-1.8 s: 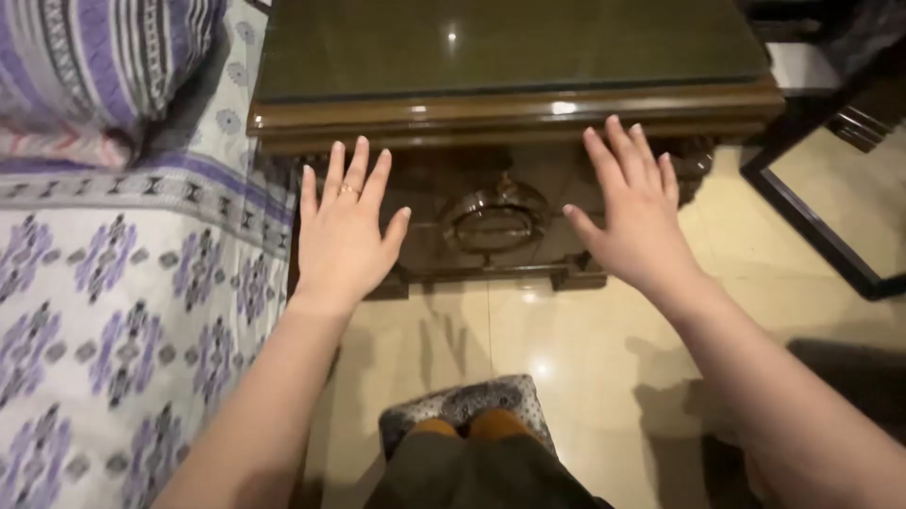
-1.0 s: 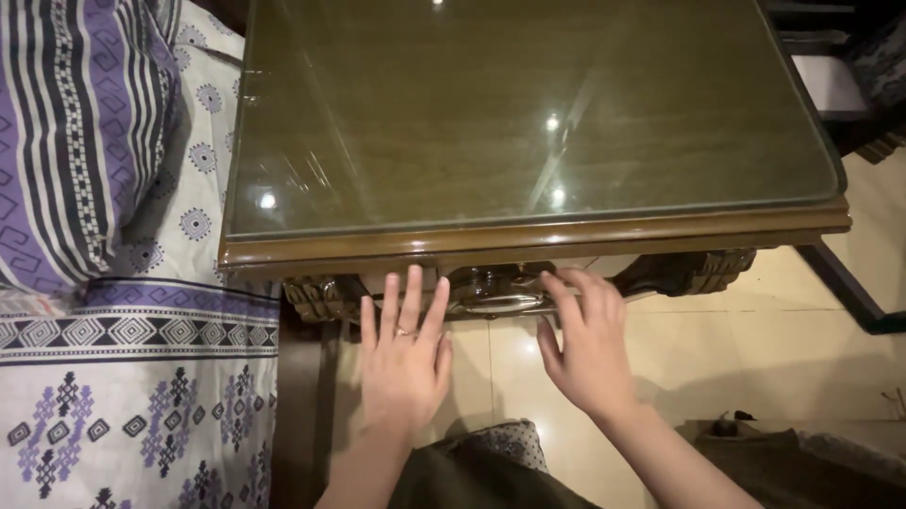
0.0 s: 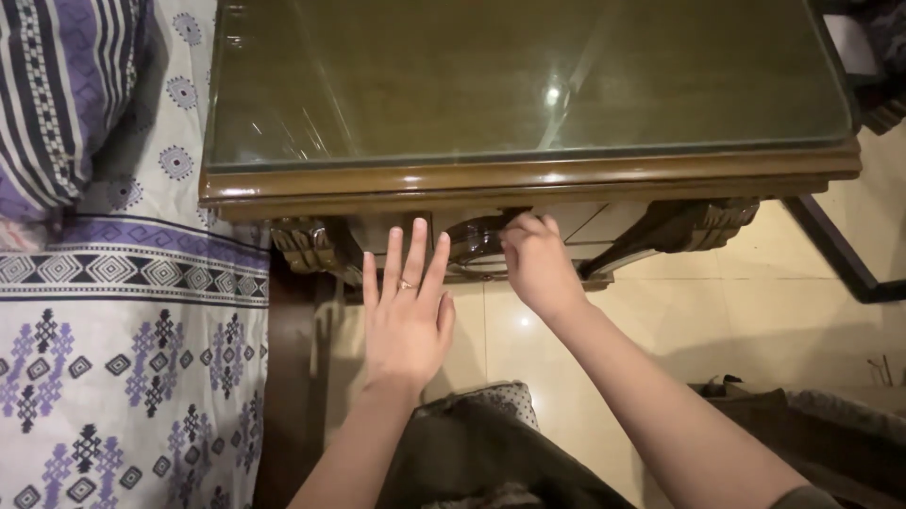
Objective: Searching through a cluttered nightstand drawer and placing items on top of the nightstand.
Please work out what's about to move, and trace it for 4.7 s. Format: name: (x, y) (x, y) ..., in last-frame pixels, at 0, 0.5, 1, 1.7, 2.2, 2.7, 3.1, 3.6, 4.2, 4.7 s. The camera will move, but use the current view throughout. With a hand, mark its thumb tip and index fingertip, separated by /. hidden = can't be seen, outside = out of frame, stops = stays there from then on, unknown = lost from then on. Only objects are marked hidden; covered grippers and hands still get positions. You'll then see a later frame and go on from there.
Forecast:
wooden nightstand drawer: (495, 229) (532, 285) (558, 359) (553, 423) (546, 425) (542, 419) (535, 442) stops
left hand: (445, 294)/(442, 236) (455, 331)/(443, 274) (457, 363)/(429, 310) (459, 446)/(438, 410) (462, 475)/(438, 439) (466, 484)/(437, 450) (452, 435)/(428, 407) (462, 385)/(445, 324) (420, 394)/(425, 332) (430, 365)/(417, 304)
right hand: (512, 247)/(502, 241) (528, 300)/(516, 291) (536, 368)/(526, 363) (542, 448)/(532, 438) (542, 468)/(533, 457) (536, 481)/(533, 466) (630, 453)/(617, 436) (605, 359)/(625, 305) (599, 355)/(618, 306) (604, 352)/(617, 306)

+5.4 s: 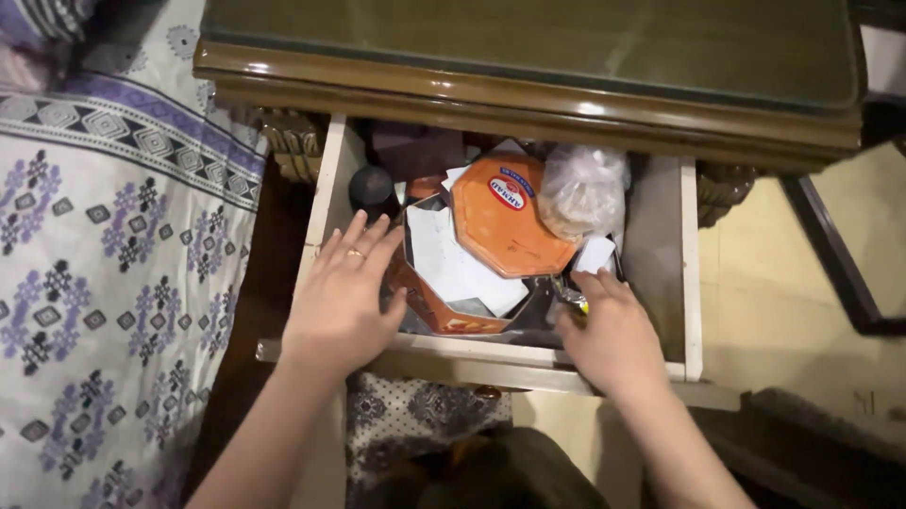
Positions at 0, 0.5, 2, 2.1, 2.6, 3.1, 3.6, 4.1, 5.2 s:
knotted translucent plastic bag of food: (580, 191) (580, 191) (556, 200) (554, 202) (556, 205) (566, 211) (583, 228) (649, 112) outside
left hand: (399, 289)/(394, 227) (385, 302)/(390, 236) (412, 268)/(403, 213) (412, 268)/(403, 213) (409, 267)/(402, 213) (406, 271)/(399, 216) (406, 271)/(398, 214) (394, 250)/(384, 190) (350, 219)/(341, 163)
right hand: (561, 313)/(583, 273) (560, 310)/(582, 279) (558, 216)/(598, 157) (550, 215)/(594, 157) (563, 207)/(585, 173) (579, 209)/(603, 173) (599, 227)/(622, 187) (677, 98)/(724, 52) outside

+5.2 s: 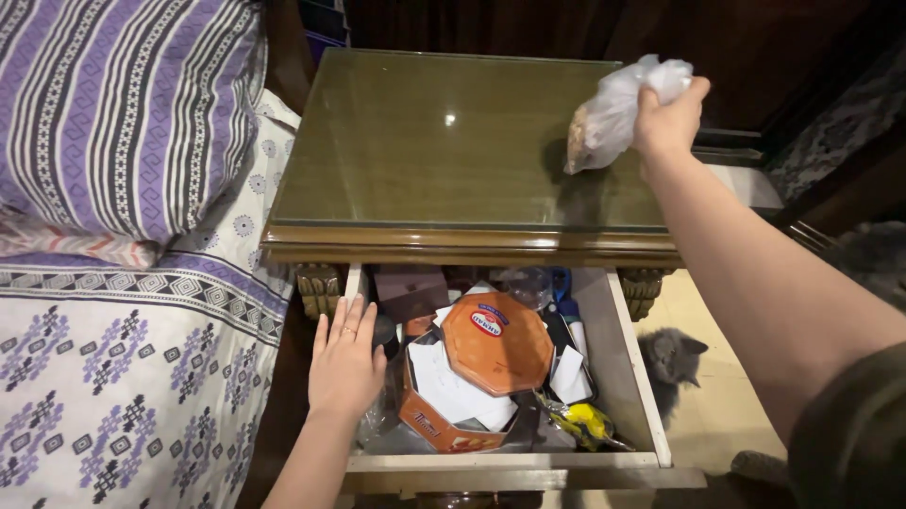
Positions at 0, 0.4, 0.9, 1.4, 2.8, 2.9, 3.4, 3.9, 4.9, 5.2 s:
knotted translucent plastic bag of food: (613, 117) (593, 121) stops
maroon cube box with gold lettering: (411, 290) (411, 290) (411, 290) (411, 290) (409, 297) (410, 297) (416, 295) (423, 298) (442, 305) (452, 311)
left hand: (377, 350)/(369, 305) (376, 350)/(368, 306) (380, 352)/(371, 308) (383, 352)/(371, 311) (415, 312)/(369, 288) (415, 313)/(369, 290) (415, 317)/(374, 285) (424, 323)/(384, 286) (461, 332)/(436, 309) (474, 342)/(452, 315)
right hand: (644, 89)/(680, 79) (617, 116)/(655, 95) (579, 190)/(609, 155) (541, 254)/(548, 226) (442, 300)/(450, 278) (445, 303)/(451, 282) (462, 304)/(458, 274) (471, 303)/(467, 270) (441, 349)/(515, 283) (450, 353)/(521, 289)

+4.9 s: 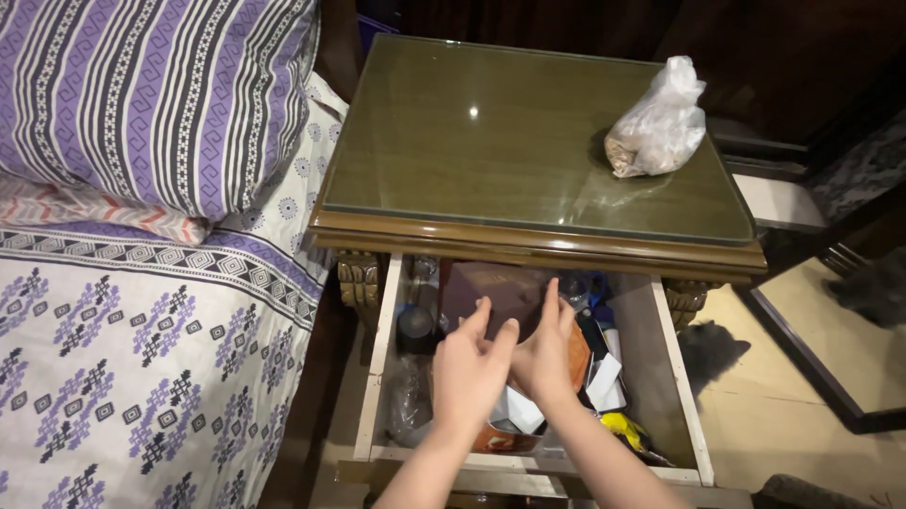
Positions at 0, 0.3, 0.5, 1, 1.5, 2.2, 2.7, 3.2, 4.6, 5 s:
maroon cube box with gold lettering: (495, 298) (505, 305) (518, 310) (545, 300) (576, 231) (565, 163) (566, 152) (559, 122) stops
orange octagonal tin lid: (569, 356) (569, 356) (569, 356) (569, 356) (569, 356) (569, 356) (569, 356) (569, 356) (532, 346) (534, 345)
left hand: (514, 326)/(484, 302) (527, 337)/(501, 309) (523, 337)/(508, 311) (444, 311)/(429, 277) (421, 331)/(405, 291) (421, 341)/(408, 299) (424, 345)/(411, 303) (425, 348)/(410, 305) (480, 349)/(470, 307) (491, 366)/(485, 335)
right hand: (482, 341)/(561, 280) (491, 346)/(566, 287) (504, 352)/(578, 291) (529, 347)/(613, 269) (550, 275)/(652, 207) (527, 199)/(623, 144) (550, 200)/(576, 170) (529, 199)/(550, 164) (563, 331)/(566, 320) (564, 354)/(579, 354)

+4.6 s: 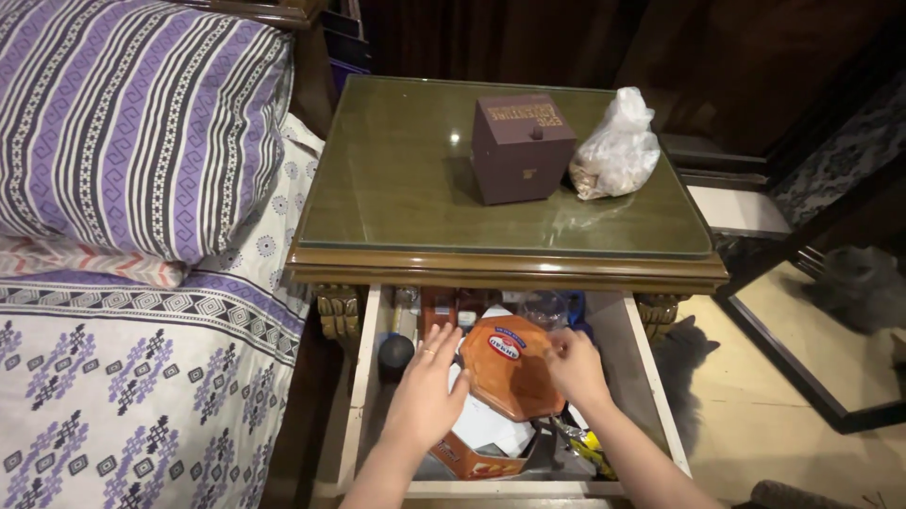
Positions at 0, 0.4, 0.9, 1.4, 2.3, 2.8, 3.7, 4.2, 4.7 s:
orange octagonal tin lid: (514, 365) (517, 364) (517, 365) (512, 357) (523, 357) (527, 368) (488, 348) (481, 285) (317, 335)
left hand: (465, 371)/(454, 329) (478, 387)/(472, 357) (494, 393)/(474, 368) (492, 393)/(474, 369) (485, 373)/(469, 346) (475, 361)/(456, 334) (404, 351)/(380, 311) (371, 333)/(368, 296) (221, 347)/(279, 317)
right hand: (550, 348)/(552, 337) (552, 371)/(568, 371) (555, 373)/(573, 382) (548, 374)/(548, 384) (570, 357)/(566, 359) (587, 361)/(581, 362) (581, 335)/(566, 316) (566, 316)/(572, 293) (449, 322)/(437, 322)

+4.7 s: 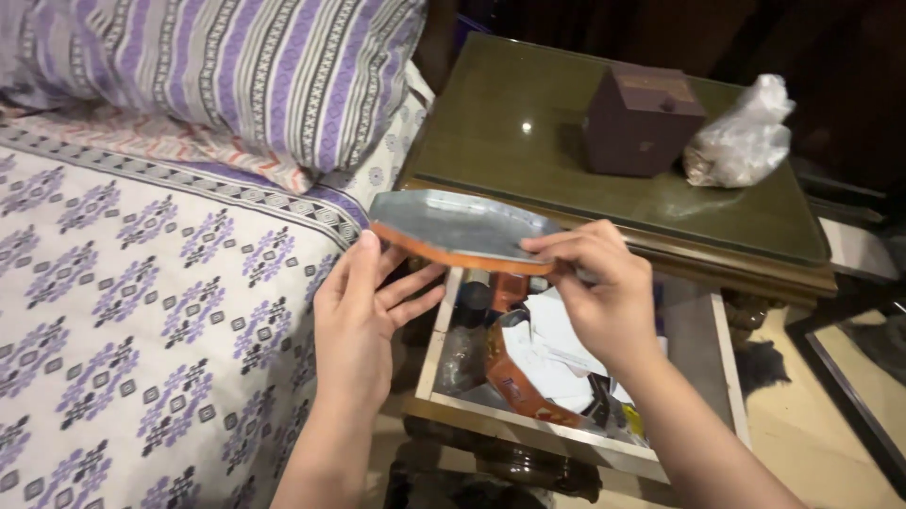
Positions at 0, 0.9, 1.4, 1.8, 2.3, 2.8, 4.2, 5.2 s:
orange octagonal tin lid: (467, 232) (260, 250) (212, 242) (217, 246) stops
orange octagonal tin filled with papers: (549, 365) (549, 365) (549, 365) (549, 365) (549, 365) (554, 366) (567, 351) (561, 341)
left hand: (361, 238)/(401, 229) (241, 294)/(236, 290) (219, 291)/(182, 274) (265, 289)/(183, 299) (431, 298)/(399, 254) (504, 323)/(484, 289) (499, 315)/(487, 296) (489, 309)/(479, 307)
right hand: (550, 266)/(543, 261) (410, 281)/(392, 258) (426, 288)/(414, 261) (454, 292)/(443, 264) (525, 313)/(522, 292) (530, 382)/(529, 378) (566, 388)/(558, 378) (607, 390)/(592, 365)

